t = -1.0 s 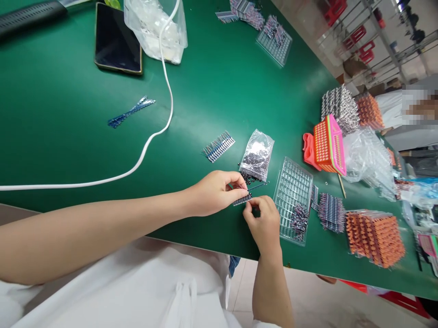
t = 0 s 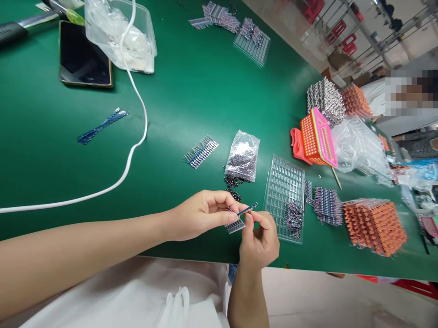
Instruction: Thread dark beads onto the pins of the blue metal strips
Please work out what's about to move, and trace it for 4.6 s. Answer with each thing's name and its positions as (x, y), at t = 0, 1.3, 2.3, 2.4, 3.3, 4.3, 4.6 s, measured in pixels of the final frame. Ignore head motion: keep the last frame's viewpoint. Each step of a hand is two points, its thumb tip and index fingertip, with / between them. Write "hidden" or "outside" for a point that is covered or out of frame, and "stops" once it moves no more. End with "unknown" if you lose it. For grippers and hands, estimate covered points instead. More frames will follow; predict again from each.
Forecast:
right hand: (250, 216)/(248, 216) (247, 218)/(247, 220) (246, 218)/(246, 219) (245, 218)/(245, 220) (245, 220)/(245, 221) (243, 220)/(242, 223) (243, 221)/(242, 222)

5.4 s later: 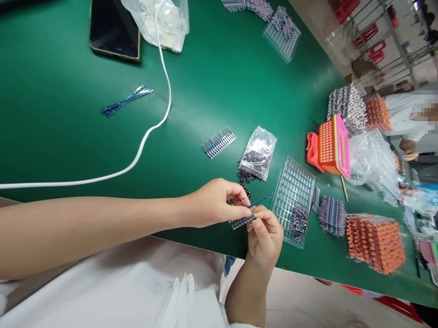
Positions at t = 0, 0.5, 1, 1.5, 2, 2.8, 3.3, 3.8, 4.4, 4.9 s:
left hand: (251, 215)/(248, 213) (252, 214)/(248, 212) (252, 215)/(249, 213) (252, 214)/(249, 212) (252, 213)/(247, 212) (252, 215)/(248, 216) (248, 218)/(244, 219) (247, 219)/(241, 223) (246, 217)/(240, 221) (248, 213)/(243, 214)
right hand: (256, 218)/(252, 220) (255, 218)/(254, 219) (257, 219)/(255, 219) (258, 220)/(255, 219) (255, 217)/(255, 218) (255, 221)/(253, 220) (251, 221)/(251, 219) (248, 222)/(248, 220) (246, 221)/(247, 219) (249, 216)/(250, 215)

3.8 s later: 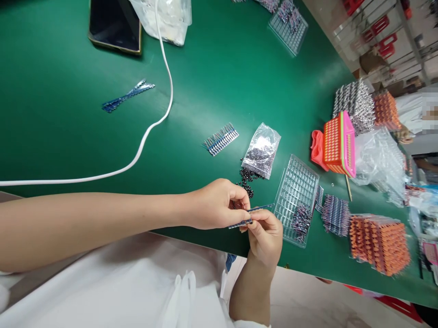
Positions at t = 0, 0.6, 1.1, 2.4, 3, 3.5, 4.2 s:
blue metal pin strips: (241, 222) (239, 222) (242, 217) (248, 209) (247, 197) stops
left hand: (250, 218)/(243, 222) (249, 216)/(243, 220) (250, 212)/(245, 213) (256, 205)/(246, 208) (254, 192)/(246, 193) stops
right hand: (251, 221)/(250, 219) (248, 219)/(249, 218) (251, 215)/(252, 213) (318, 223)/(315, 219) (286, 221)/(284, 213) (249, 208)/(244, 201) (248, 209)/(243, 202)

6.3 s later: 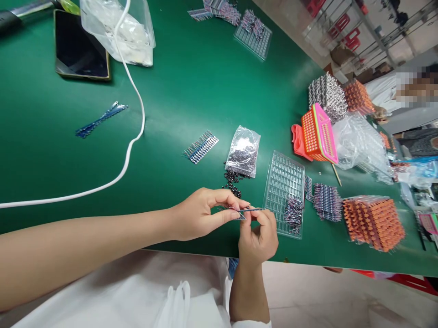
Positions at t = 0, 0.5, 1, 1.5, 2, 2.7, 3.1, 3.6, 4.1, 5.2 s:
blue metal pin strips: (243, 212) (240, 213) (236, 212) (236, 212) (236, 212) (236, 212) (236, 213) (235, 215) (233, 218) (229, 222)
left hand: (239, 214)/(239, 216) (240, 211)/(238, 213) (242, 208)/(238, 209) (242, 209)/(237, 209) (241, 208)/(237, 209) (241, 209)/(237, 210) (241, 208)/(237, 209) (239, 212)/(235, 211) (238, 213)/(236, 213) (234, 217)/(230, 222)
right hand: (248, 212)/(248, 211) (248, 212)/(247, 212) (248, 215)/(246, 215) (247, 215)/(246, 216) (247, 214)/(245, 216) (247, 214)/(246, 215) (246, 214)/(246, 215) (246, 215)/(245, 216) (242, 218)/(243, 217) (237, 220)/(236, 218)

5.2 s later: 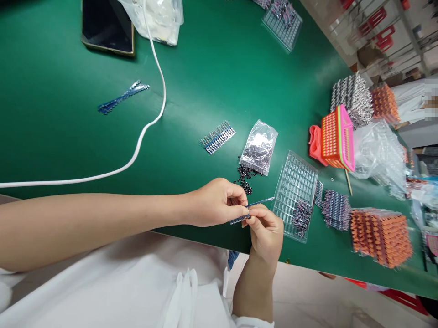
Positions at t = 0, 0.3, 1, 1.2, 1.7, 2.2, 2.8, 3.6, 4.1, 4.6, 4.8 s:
left hand: (247, 214)/(242, 218) (247, 214)/(241, 217) (245, 214)/(239, 219) (244, 213)/(239, 220) (249, 213)/(242, 216) (253, 210)/(247, 213) (253, 214)/(247, 213) (254, 211)/(245, 209) (250, 217)/(243, 218) (250, 218)/(243, 221) (255, 215)/(247, 212)

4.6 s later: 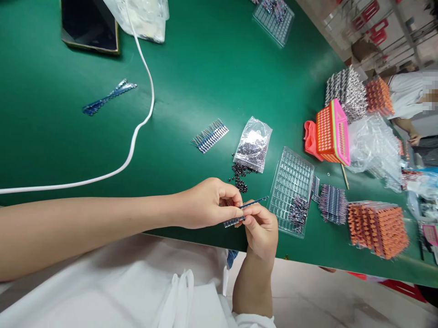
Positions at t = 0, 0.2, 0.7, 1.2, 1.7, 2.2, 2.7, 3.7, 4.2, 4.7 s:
blue metal pin strips: (235, 220) (239, 217) (238, 213) (237, 208) (237, 204) (244, 208) (245, 205) stops
left hand: (244, 216)/(238, 219) (249, 212)/(241, 210) (253, 207)/(242, 208) (253, 200)/(243, 208) (253, 197)/(245, 203) (245, 205)/(243, 205) (245, 206)/(246, 210) stops
right hand: (246, 217)/(240, 216) (251, 212)/(244, 213) (253, 212)/(245, 212) (248, 214)/(245, 207) (245, 218)/(245, 204) (248, 214)/(250, 210) (247, 214)/(248, 209) (246, 216)/(249, 211) (246, 215)/(246, 209) (247, 213)/(246, 209)

